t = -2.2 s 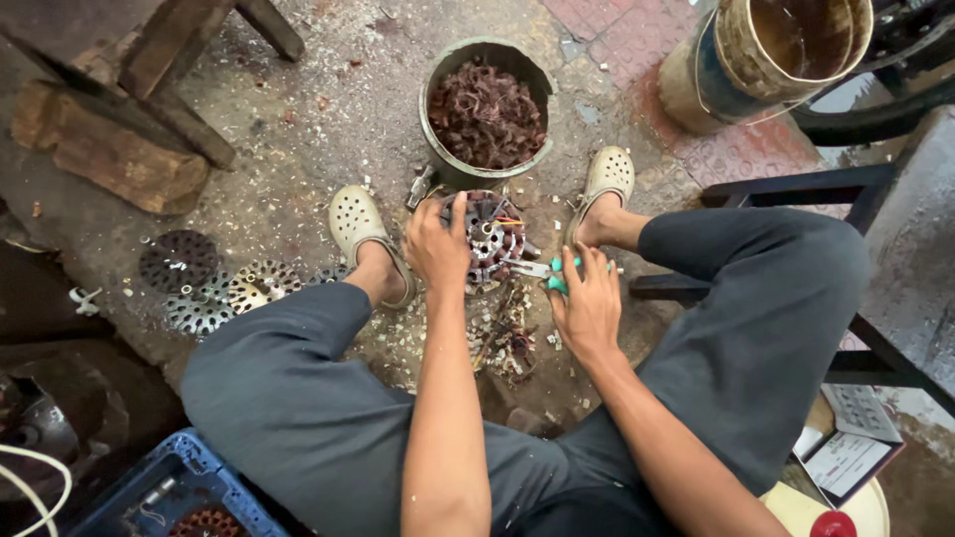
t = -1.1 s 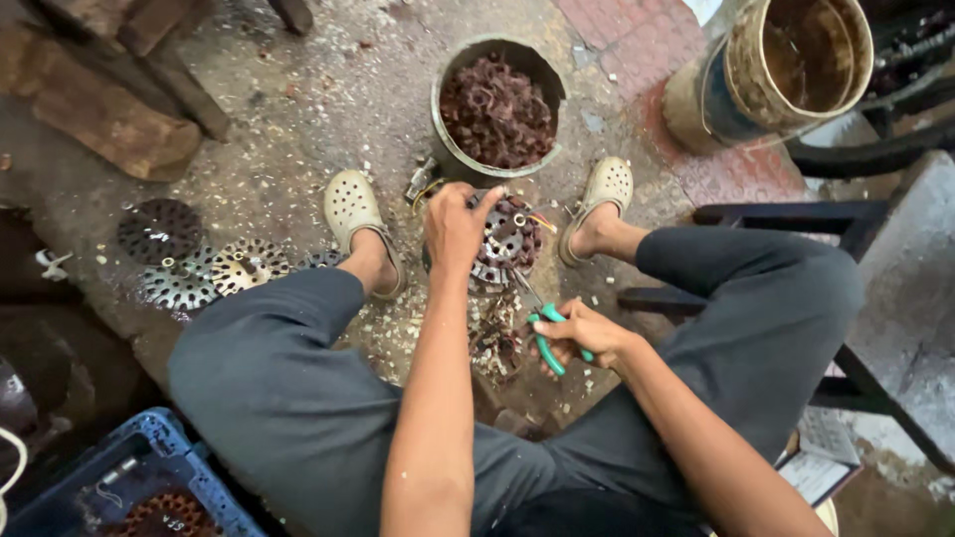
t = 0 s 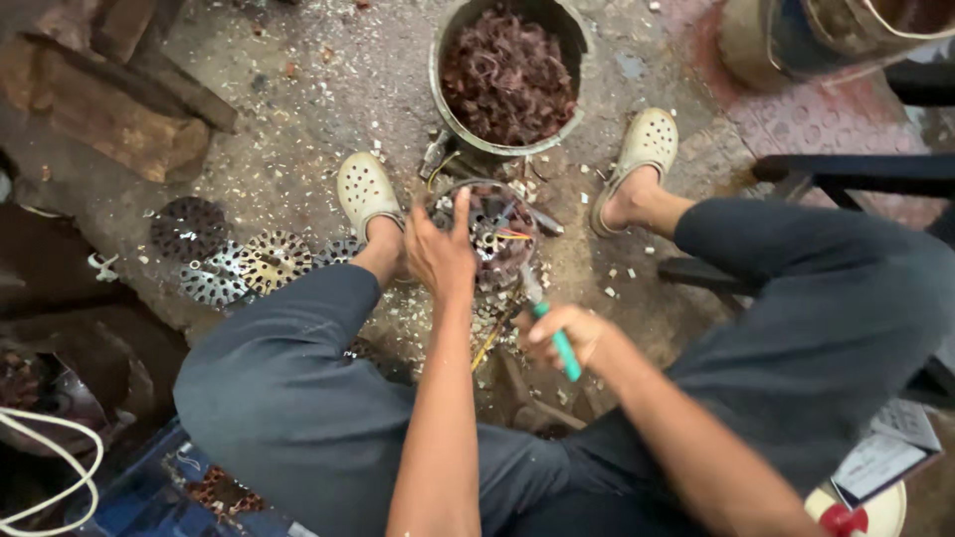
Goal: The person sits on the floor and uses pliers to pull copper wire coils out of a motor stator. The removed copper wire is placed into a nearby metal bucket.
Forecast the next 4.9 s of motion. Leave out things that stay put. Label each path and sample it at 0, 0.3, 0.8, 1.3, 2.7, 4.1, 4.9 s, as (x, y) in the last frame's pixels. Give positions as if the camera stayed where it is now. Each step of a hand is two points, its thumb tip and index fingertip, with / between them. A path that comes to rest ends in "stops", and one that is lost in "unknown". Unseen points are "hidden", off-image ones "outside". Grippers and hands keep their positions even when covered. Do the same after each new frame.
green-handled pliers: (540, 309) (572, 297) (569, 79) (571, 57) (548, 85) (563, 312) (528, 256)
copper wire coil: (515, 261) (550, 240) (506, 70) hidden hidden hidden hidden
left hand: (465, 190)/(419, 187) (459, 187)/(418, 191) (463, 189)/(422, 192) (463, 185)/(426, 190) (468, 178)/(429, 187) (429, 194)/(423, 195) (460, 189)/(428, 191)
right hand: (535, 323)/(542, 320) (552, 316)/(554, 316) (589, 101)/(585, 61) (580, 74)/(601, 68) (567, 127)/(539, 79) (582, 352)/(560, 291) (557, 277)/(508, 267)

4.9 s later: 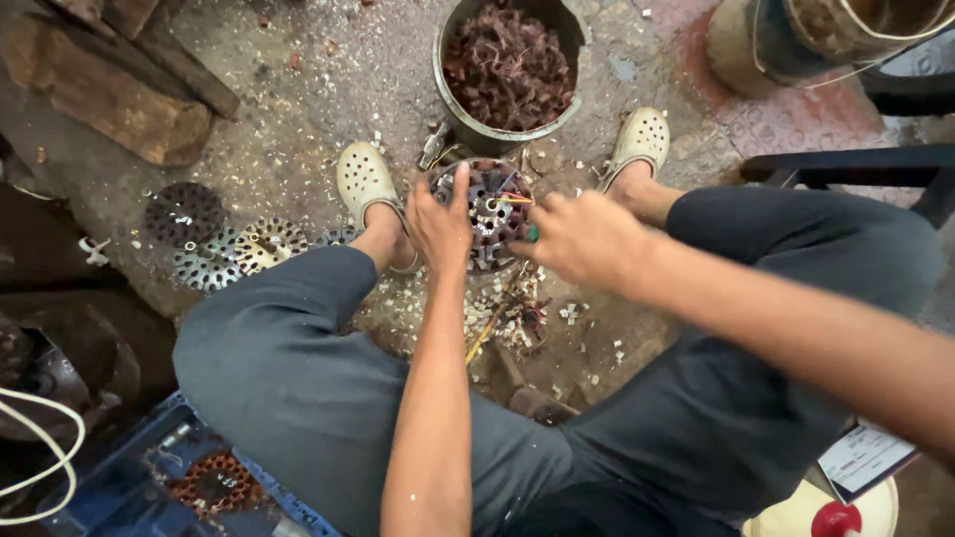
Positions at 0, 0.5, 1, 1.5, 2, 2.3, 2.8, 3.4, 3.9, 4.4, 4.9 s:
green-handled pliers: (530, 234) (529, 214) (550, 301) (584, 314) (568, 293) (573, 269) (553, 254) (578, 262) (574, 245) (668, 233) (625, 253)
motor stator with copper coils: (486, 209) (486, 207) (490, 209) (491, 225) (516, 235) stops
left hand: (463, 168)/(430, 172) (467, 170)/(429, 172) (468, 162)/(424, 167) (446, 227)/(445, 252) (507, 195)/(457, 185) (495, 190)/(455, 187) (487, 195)/(461, 191) stops
right hand: (558, 255)/(510, 245) (561, 231)/(528, 235) (572, 331)/(524, 269) (576, 362)/(584, 301) (554, 317)/(571, 258) (559, 290)/(573, 248) (534, 281)/(561, 237) (572, 294)/(579, 242) (584, 238)/(570, 243) (640, 281)/(675, 228) (598, 295)/(647, 220)

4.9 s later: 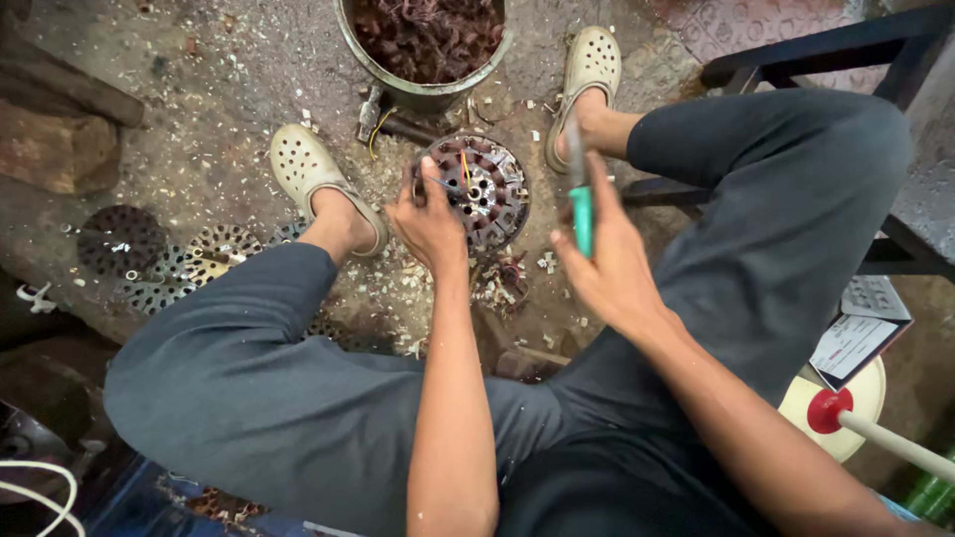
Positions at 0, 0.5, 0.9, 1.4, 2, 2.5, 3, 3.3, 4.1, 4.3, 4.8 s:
green-handled pliers: (579, 191) (580, 192) (650, 170) (598, 198) (557, 234) (544, 238) (550, 245) (558, 211) (589, 177) (560, 79) (555, 18)
motor stator with copper coils: (473, 191) (483, 194) (491, 194) (498, 192) (472, 194) (467, 190) (472, 194) (471, 190) stops
copper wire coil: hidden hidden hidden hidden hidden hidden hidden hidden (547, 124) (508, 29) hidden
left hand: (432, 164)/(410, 168) (462, 193)/(428, 175) (492, 192)/(470, 187) (497, 206)/(492, 181) (431, 143)/(411, 139) (454, 145)/(416, 141) (485, 165)/(423, 136) (475, 154)/(424, 138) (475, 151)/(420, 139) (469, 146)/(421, 135) (466, 146)/(422, 137)
right hand: (561, 240)/(594, 151) (562, 242)/(579, 173) (623, 205)/(614, 186) (614, 250)/(585, 207) (579, 258)/(560, 226) (532, 277)/(536, 279) (562, 292)/(546, 240) (592, 237)/(550, 189) (608, 216)/(583, 208) (574, 138)/(563, 117) (577, 66)/(559, 36)

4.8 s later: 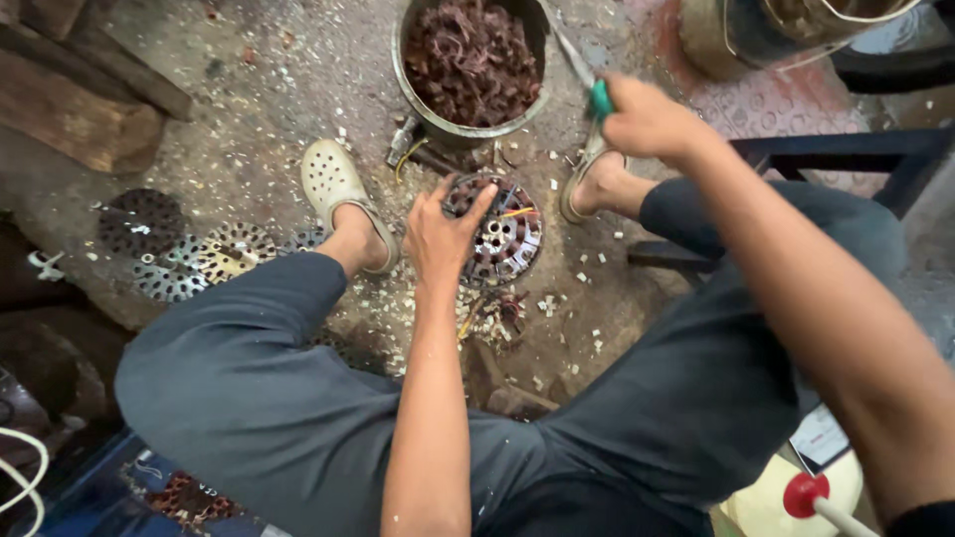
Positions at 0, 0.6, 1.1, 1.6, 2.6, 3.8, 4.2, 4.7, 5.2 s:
green-handled pliers: (595, 90) (567, 307) (564, 290) (533, 294) (677, 352) (612, 310) (551, 254) (599, 246) (604, 288)
motor stator with copper coils: (492, 230) (496, 234) (498, 233) (494, 231) (491, 238) (505, 240) (497, 234) (508, 242) (505, 240)
left hand: (494, 194)/(453, 177) (495, 192)/(454, 176) (491, 193)/(454, 177) (490, 193)/(456, 178) (483, 198)/(455, 187) (525, 258)/(506, 232) (525, 245)/(499, 235) (507, 256)/(510, 231) (503, 273)/(480, 196)
right hand: (610, 136)/(597, 105) (582, 349)/(560, 281) (568, 348)/(542, 273) (532, 330)/(538, 255) (706, 410)/(657, 314) (613, 357)/(601, 272) (554, 293)/(540, 248) (600, 288)/(596, 227) (627, 316)/(612, 288)

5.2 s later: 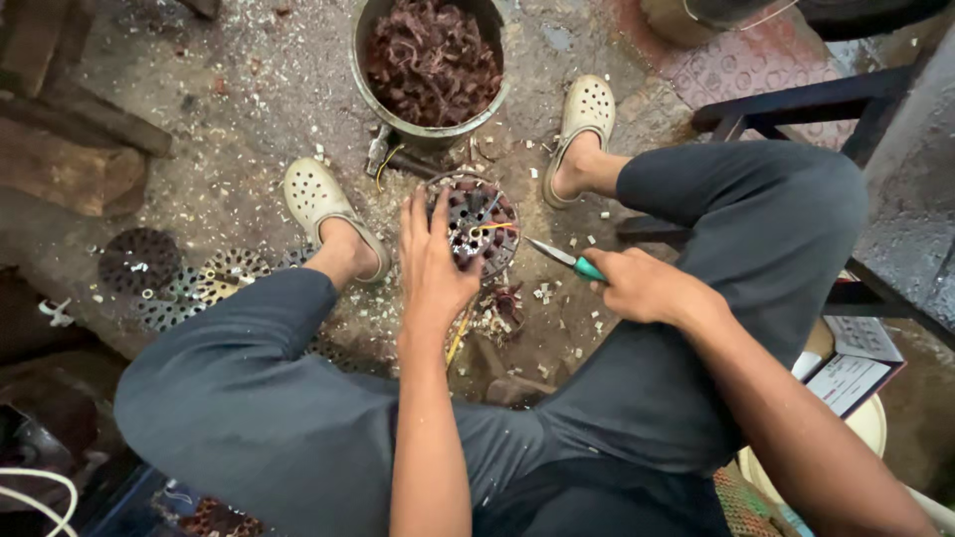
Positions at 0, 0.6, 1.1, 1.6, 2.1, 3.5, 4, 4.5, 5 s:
green-handled pliers: (577, 264) (580, 265) (579, 240) (573, 249) (544, 237) (530, 294) (524, 301) (537, 291) (532, 281)
left hand: (477, 260)/(443, 187) (508, 275)/(433, 181) (491, 235)/(455, 201) (476, 243)/(457, 205) (488, 237)/(485, 218) (475, 202)/(433, 183) (477, 198)/(439, 178) (464, 199)/(417, 169) (480, 208)/(428, 177)
right hand: (602, 288)/(586, 263) (608, 281)/(594, 257) (618, 266)/(589, 227) (599, 270)/(574, 236) (526, 251)/(540, 237) (504, 322)/(551, 313) (510, 324)/(519, 331) (545, 318)/(535, 306) (519, 298)/(546, 286)

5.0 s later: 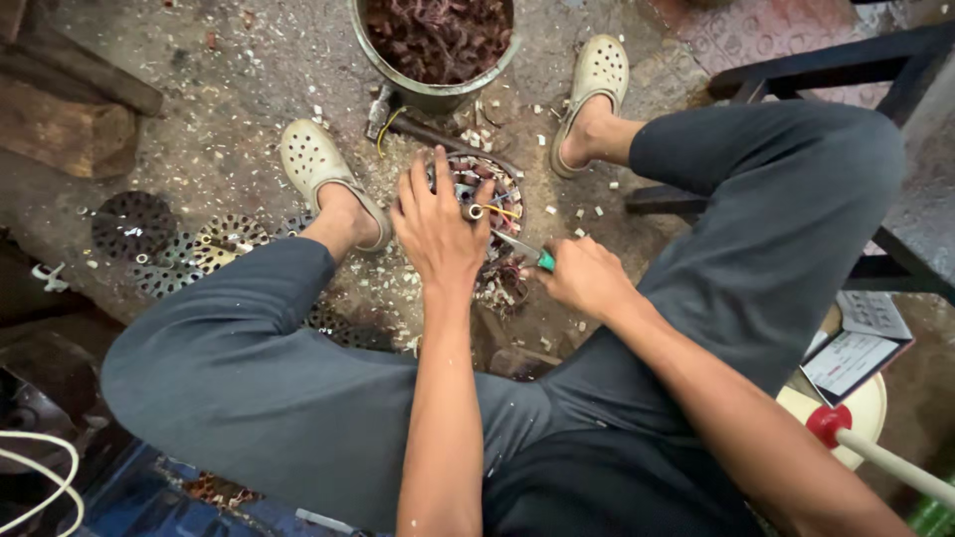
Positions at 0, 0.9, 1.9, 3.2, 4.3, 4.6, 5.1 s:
green-handled pliers: (540, 260) (531, 264) (521, 281) (523, 272) (547, 245) (550, 256) (553, 105)
copper wire coil: hidden hidden hidden hidden (494, 213) (508, 207) (514, 45)
left hand: (489, 180)/(434, 147) (488, 173)/(438, 148) (488, 177)/(444, 151) (477, 175)/(441, 150) (465, 171)/(442, 152) (465, 169)/(444, 149) (486, 173)/(442, 147)
right hand: (526, 277)/(554, 265) (535, 272)/(541, 259) (502, 311)/(537, 305) (535, 269)/(520, 301) (556, 269)/(563, 230) (564, 276)/(547, 280) (570, 154)/(553, 127)

